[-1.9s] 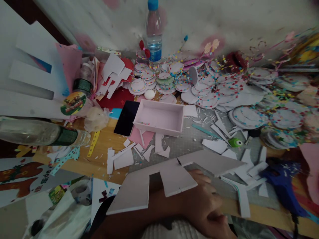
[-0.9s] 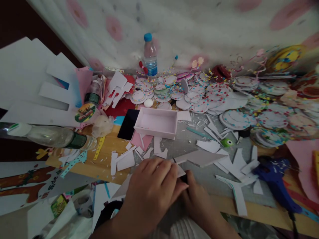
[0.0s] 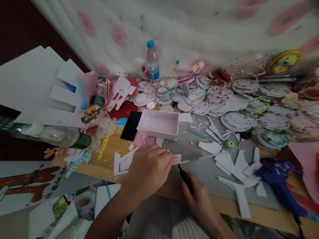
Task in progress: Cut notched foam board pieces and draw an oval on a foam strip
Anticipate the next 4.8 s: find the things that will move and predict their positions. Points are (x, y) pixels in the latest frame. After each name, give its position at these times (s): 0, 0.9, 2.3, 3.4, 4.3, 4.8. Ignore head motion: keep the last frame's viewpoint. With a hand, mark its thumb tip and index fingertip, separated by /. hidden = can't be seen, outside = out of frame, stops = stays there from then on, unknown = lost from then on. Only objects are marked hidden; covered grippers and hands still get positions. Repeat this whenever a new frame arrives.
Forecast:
white foam board with slot notch: (175, 159) (173, 172) (156, 174) (169, 154) (163, 160) (153, 167)
black utility knife: (187, 180) (204, 190) (206, 159) (226, 178) stops
left hand: (177, 157)/(168, 165) (186, 189)/(184, 185) (142, 156)/(137, 166) (144, 177)/(159, 169) (155, 167)/(154, 167) unknown
right hand: (182, 180)/(179, 179) (198, 194)/(195, 187) (214, 174)/(210, 162) (203, 170)/(201, 165) (196, 181)/(189, 173) (224, 174)/(216, 159)

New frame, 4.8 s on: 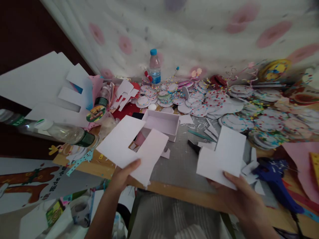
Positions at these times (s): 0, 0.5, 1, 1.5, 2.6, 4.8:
white foam board with slot notch: (155, 163) (142, 172) (166, 178) (192, 157) stops
L-shaped white foam piece: (223, 158) (267, 160) (227, 148) (233, 124) (207, 129) (267, 130)
open white foam box: (161, 123) (161, 123) (161, 123) (161, 123) (106, 132) (103, 153)
right hand: (222, 170)/(215, 157) (247, 171)/(243, 159) (213, 162)/(205, 153) (223, 137)/(221, 129) (200, 141)/(200, 135) (243, 145)/(251, 143)

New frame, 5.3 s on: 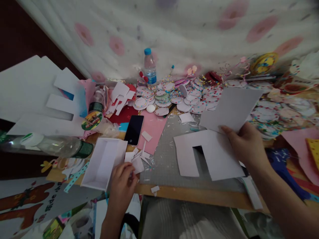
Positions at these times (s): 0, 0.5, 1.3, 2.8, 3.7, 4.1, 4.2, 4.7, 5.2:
white foam board with slot notch: (207, 151) (207, 151) (166, 174) (170, 161) (167, 159) (168, 158) (167, 157) (167, 156) (168, 152)
L-shaped white foam piece: (232, 111) (220, 124) (246, 180) (199, 169) (196, 168) (196, 166) (196, 166) (196, 168) (199, 154)
small white foam scraps: (137, 160) (132, 168) stops
left hand: (133, 171)/(137, 169) (156, 179)/(154, 164) (154, 158)/(155, 147) (180, 188)/(175, 165) (177, 189)/(174, 167) (175, 188)/(174, 165) (175, 188)/(174, 165) (173, 189)/(173, 164) (172, 180)/(171, 155)
right hand: (220, 126)/(224, 121) (210, 138)/(213, 133) (234, 170)/(223, 170) (211, 180)/(222, 187) (209, 177)/(221, 186) (209, 177)/(218, 184) (211, 177)/(218, 185) (213, 179)/(210, 181) (222, 161)/(212, 158)

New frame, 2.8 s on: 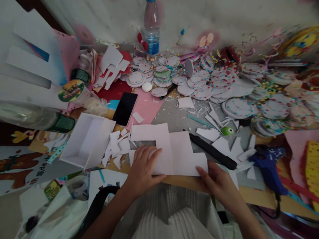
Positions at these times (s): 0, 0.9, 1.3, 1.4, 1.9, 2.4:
white foam board with slot notch: (159, 146) (156, 144) (156, 143) (156, 143) (156, 142) (157, 137)
L-shaped white foam piece: (185, 157) (183, 156) (184, 154) (184, 155) (183, 156) (189, 144)
left hand: (163, 173)/(162, 151) (160, 173)/(161, 153) (159, 172)/(161, 151) (158, 172)/(161, 151) (156, 173)/(160, 150) (156, 165)/(159, 141)
right hand: (196, 169)/(204, 176) (194, 166)/(203, 174) (194, 166)/(201, 173) (196, 167)/(201, 174) (198, 169)/(194, 170) (212, 154)/(202, 149)

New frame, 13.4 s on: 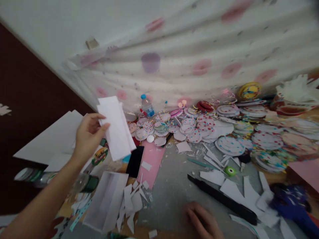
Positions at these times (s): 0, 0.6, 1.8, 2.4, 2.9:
wide white foam strip: (115, 129) (182, 223) hidden (171, 210) (177, 209)
long narrow white foam strip: hidden (190, 211) (166, 156) stops
short white foam strip: hidden hidden hidden (211, 205) (197, 213)
left hand: (109, 124)/(104, 118) (168, 196)/(167, 189) unknown

